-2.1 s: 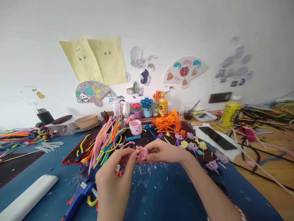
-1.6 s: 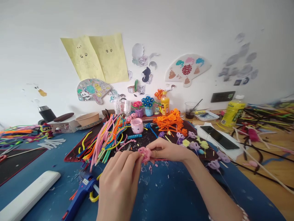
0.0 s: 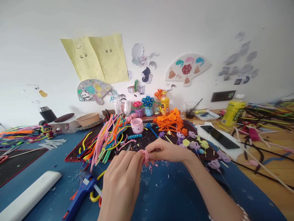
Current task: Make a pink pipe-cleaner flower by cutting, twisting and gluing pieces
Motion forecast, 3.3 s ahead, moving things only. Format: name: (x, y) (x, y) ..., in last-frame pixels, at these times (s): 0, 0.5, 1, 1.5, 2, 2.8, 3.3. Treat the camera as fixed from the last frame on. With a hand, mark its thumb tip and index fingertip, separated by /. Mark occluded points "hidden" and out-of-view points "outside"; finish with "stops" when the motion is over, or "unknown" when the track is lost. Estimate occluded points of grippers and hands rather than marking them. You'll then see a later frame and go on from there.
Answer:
pink pipe-cleaner flower with yellow center: (145, 156) (148, 149) (148, 152) (148, 153) (149, 154) (151, 147) (151, 149)
left hand: (142, 160)/(144, 159) (132, 164)/(130, 169) (143, 155)/(144, 152) (144, 154)/(144, 155) (143, 155)/(144, 156) (131, 160)/(138, 150) (134, 164)/(149, 147)
right hand: (145, 158)/(145, 166) (151, 152)/(148, 159) (149, 154)/(148, 161) (149, 155)/(149, 162) (149, 155)/(149, 162) (151, 151)/(151, 156) (150, 153)/(149, 157)

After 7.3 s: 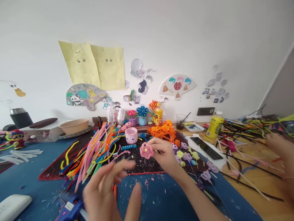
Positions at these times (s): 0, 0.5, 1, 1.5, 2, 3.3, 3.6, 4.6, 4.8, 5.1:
pink pipe-cleaner flower with yellow center: (147, 150) (145, 158) (147, 161) (146, 164) (146, 165) (146, 165) (146, 165) (139, 162) (131, 178) (123, 184)
left hand: (129, 183)/(117, 166) (143, 163)/(137, 151) (145, 168)/(130, 149) (145, 170)/(130, 151) (144, 170)/(131, 152) (145, 168)/(135, 152) (146, 169)/(134, 151) unknown
right hand: (146, 151)/(142, 155) (145, 159)/(140, 161) (147, 162)/(141, 165) (147, 164)/(142, 169) (148, 164)/(143, 170) (146, 165)/(142, 167) (146, 166)/(142, 171) (142, 164)/(138, 166) (134, 173)/(132, 180) (126, 174)/(125, 183)

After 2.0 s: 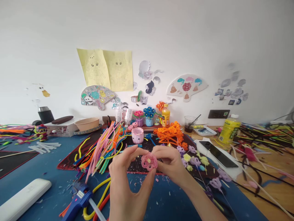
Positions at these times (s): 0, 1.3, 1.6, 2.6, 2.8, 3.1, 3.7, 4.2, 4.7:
pink pipe-cleaner flower with yellow center: (149, 161) (149, 162) (149, 162) (145, 159) (138, 172) (132, 176) (140, 119) (140, 114) (137, 126)
pink pipe-cleaner flower: (131, 127) (131, 127) (131, 127) (131, 127) (131, 127) (131, 127) (131, 127) (131, 127) (137, 129)
right hand: (151, 162)/(147, 167) (150, 163)/(145, 164) (150, 163)/(146, 168) (146, 162)/(143, 163) (138, 169)/(136, 175) (130, 169)/(129, 177) (137, 120)/(139, 124) (138, 117)/(138, 119) (138, 127)/(139, 126)

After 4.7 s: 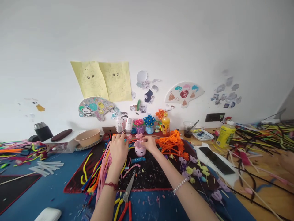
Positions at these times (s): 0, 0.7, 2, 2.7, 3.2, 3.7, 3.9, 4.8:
pink pipe-cleaner flower: (141, 143) (157, 153) (145, 160) (153, 180) (157, 197) (136, 193) (117, 186) (101, 179)
left hand: (127, 139)/(127, 140) (152, 163)/(153, 158) (148, 172)/(147, 175) outside outside unknown
right hand: (141, 139)/(142, 137) (156, 163)/(154, 166) (150, 168)/(148, 173) (159, 194)/(157, 205) (156, 203)/(156, 216) (139, 200)/(136, 215) (120, 194)/(116, 208) (102, 185)/(101, 197)

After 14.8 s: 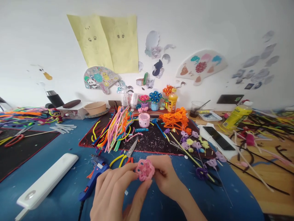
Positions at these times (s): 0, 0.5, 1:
pink pipe-cleaner flower: (145, 169) (141, 165) (138, 161)
left hand: (141, 179)/(138, 176) (135, 177)/(138, 174) (131, 170)/(134, 168)
right hand: (147, 168)/(152, 183) (145, 166)/(146, 179) (141, 165)/(143, 178)

